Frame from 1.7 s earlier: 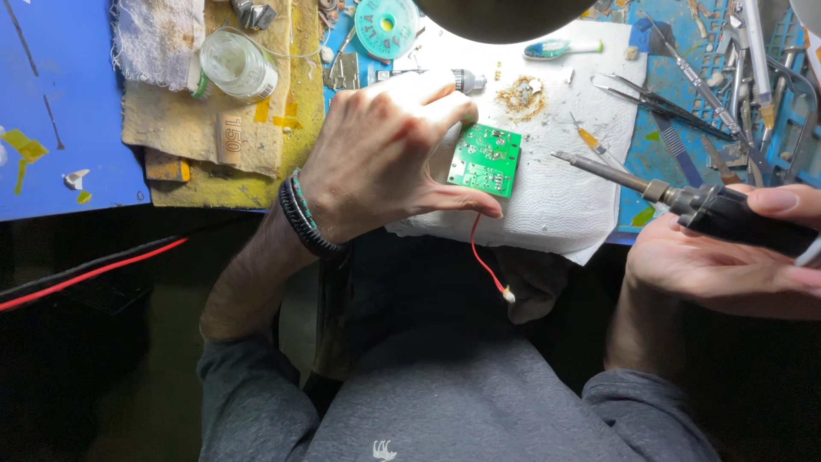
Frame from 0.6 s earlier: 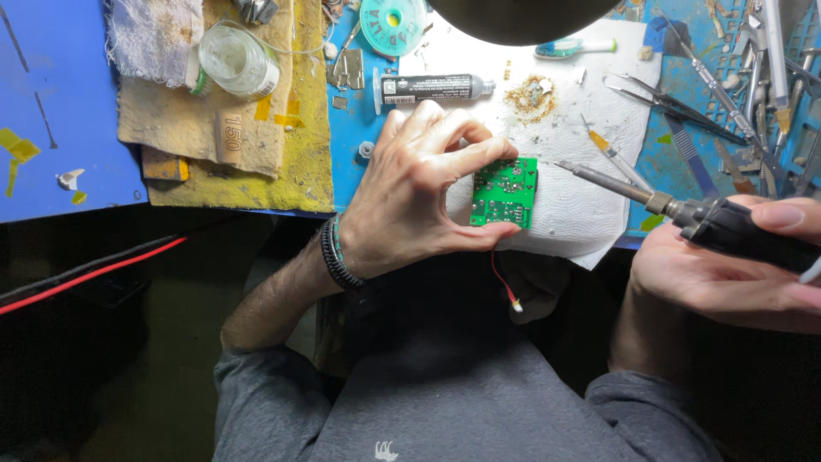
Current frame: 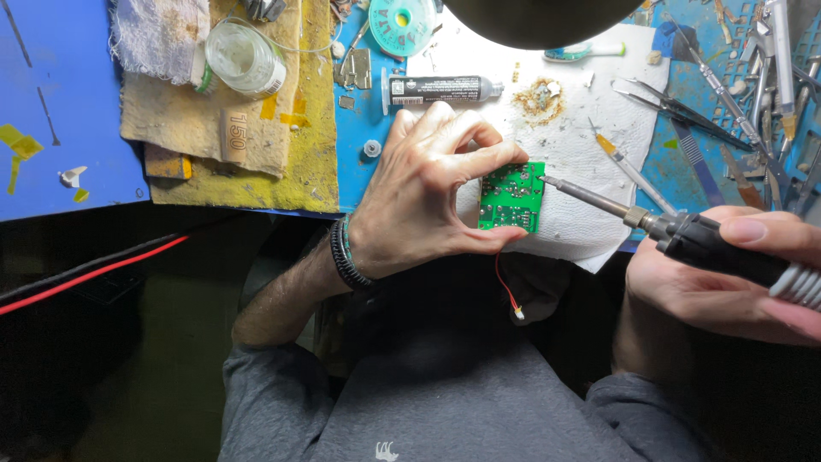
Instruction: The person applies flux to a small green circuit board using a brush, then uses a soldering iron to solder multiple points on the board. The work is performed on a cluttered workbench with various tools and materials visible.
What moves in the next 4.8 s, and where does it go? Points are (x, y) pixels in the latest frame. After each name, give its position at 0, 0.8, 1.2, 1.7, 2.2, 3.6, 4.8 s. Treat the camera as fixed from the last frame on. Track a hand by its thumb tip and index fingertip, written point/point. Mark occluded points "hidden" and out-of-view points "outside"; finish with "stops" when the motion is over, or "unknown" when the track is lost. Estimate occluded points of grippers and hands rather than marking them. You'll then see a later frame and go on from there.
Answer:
black-handled soldering iron: (686, 236) (675, 235) (694, 233) (674, 236) (675, 235) (662, 230) (666, 231)
right hand: (801, 242)/outside (798, 315)/outside (801, 226)/outside (790, 287)/outside (797, 332)/outside (777, 294)/outside (786, 300)/outside

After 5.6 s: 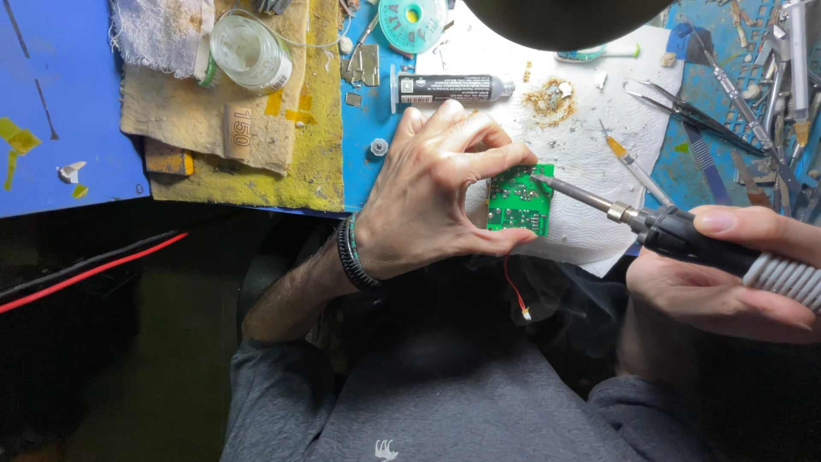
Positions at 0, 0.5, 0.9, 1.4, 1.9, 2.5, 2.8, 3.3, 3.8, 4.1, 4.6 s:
black-handled soldering iron: (667, 231) (671, 232) (675, 231) (674, 233) (673, 233) (673, 234) (668, 231) (682, 235) (671, 232) (671, 232) (683, 237)
right hand: (793, 298)/outside (801, 322)/outside (787, 297)/outside (774, 307)/outside (789, 307)/outside (775, 294)/outside (784, 304)/outside (807, 330)/outside (793, 305)/outside (794, 303)/outside (798, 312)/outside

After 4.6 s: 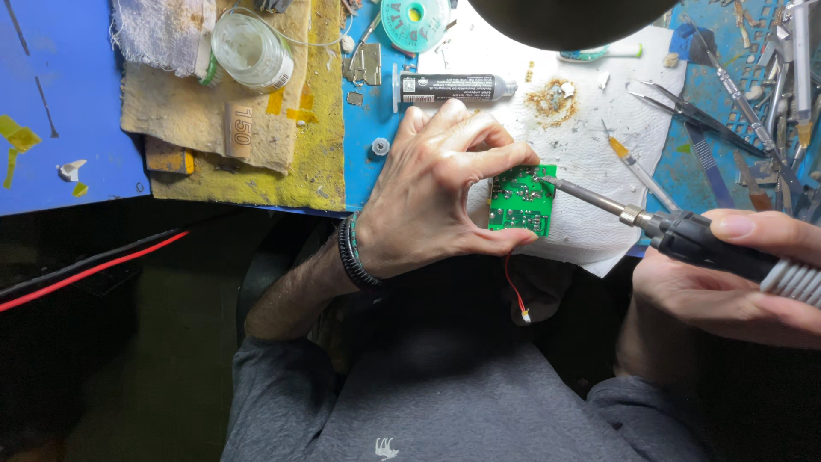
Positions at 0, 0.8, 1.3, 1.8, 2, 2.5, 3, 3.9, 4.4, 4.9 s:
right hand: (798, 311)/outside (795, 316)/outside (784, 305)/outside (786, 311)/outside (796, 310)/outside (806, 322)/outside (795, 316)/outside (815, 314)/outside (810, 319)/outside (813, 280)/outside

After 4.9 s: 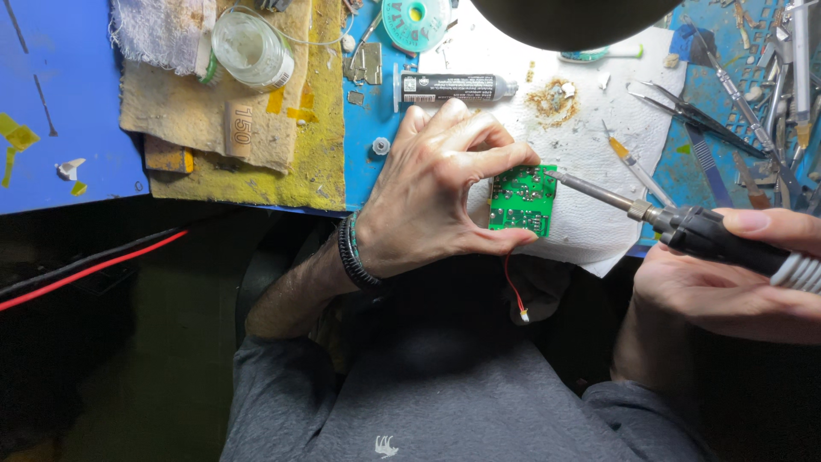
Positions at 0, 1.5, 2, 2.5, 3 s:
small green circuit board with red wire: (522, 201) (509, 197) (517, 190) (516, 157) (516, 164)
black-handled soldering iron: (693, 231) (764, 219) (762, 220) (756, 219) (711, 232)
left hand: (538, 249)/(536, 176) (493, 252)/(553, 124) (549, 271)/(504, 158) (509, 200)/(531, 118) (515, 200)/(533, 133)
right hand: (807, 281)/outside outside outside outside/(816, 256) (820, 304)/outside

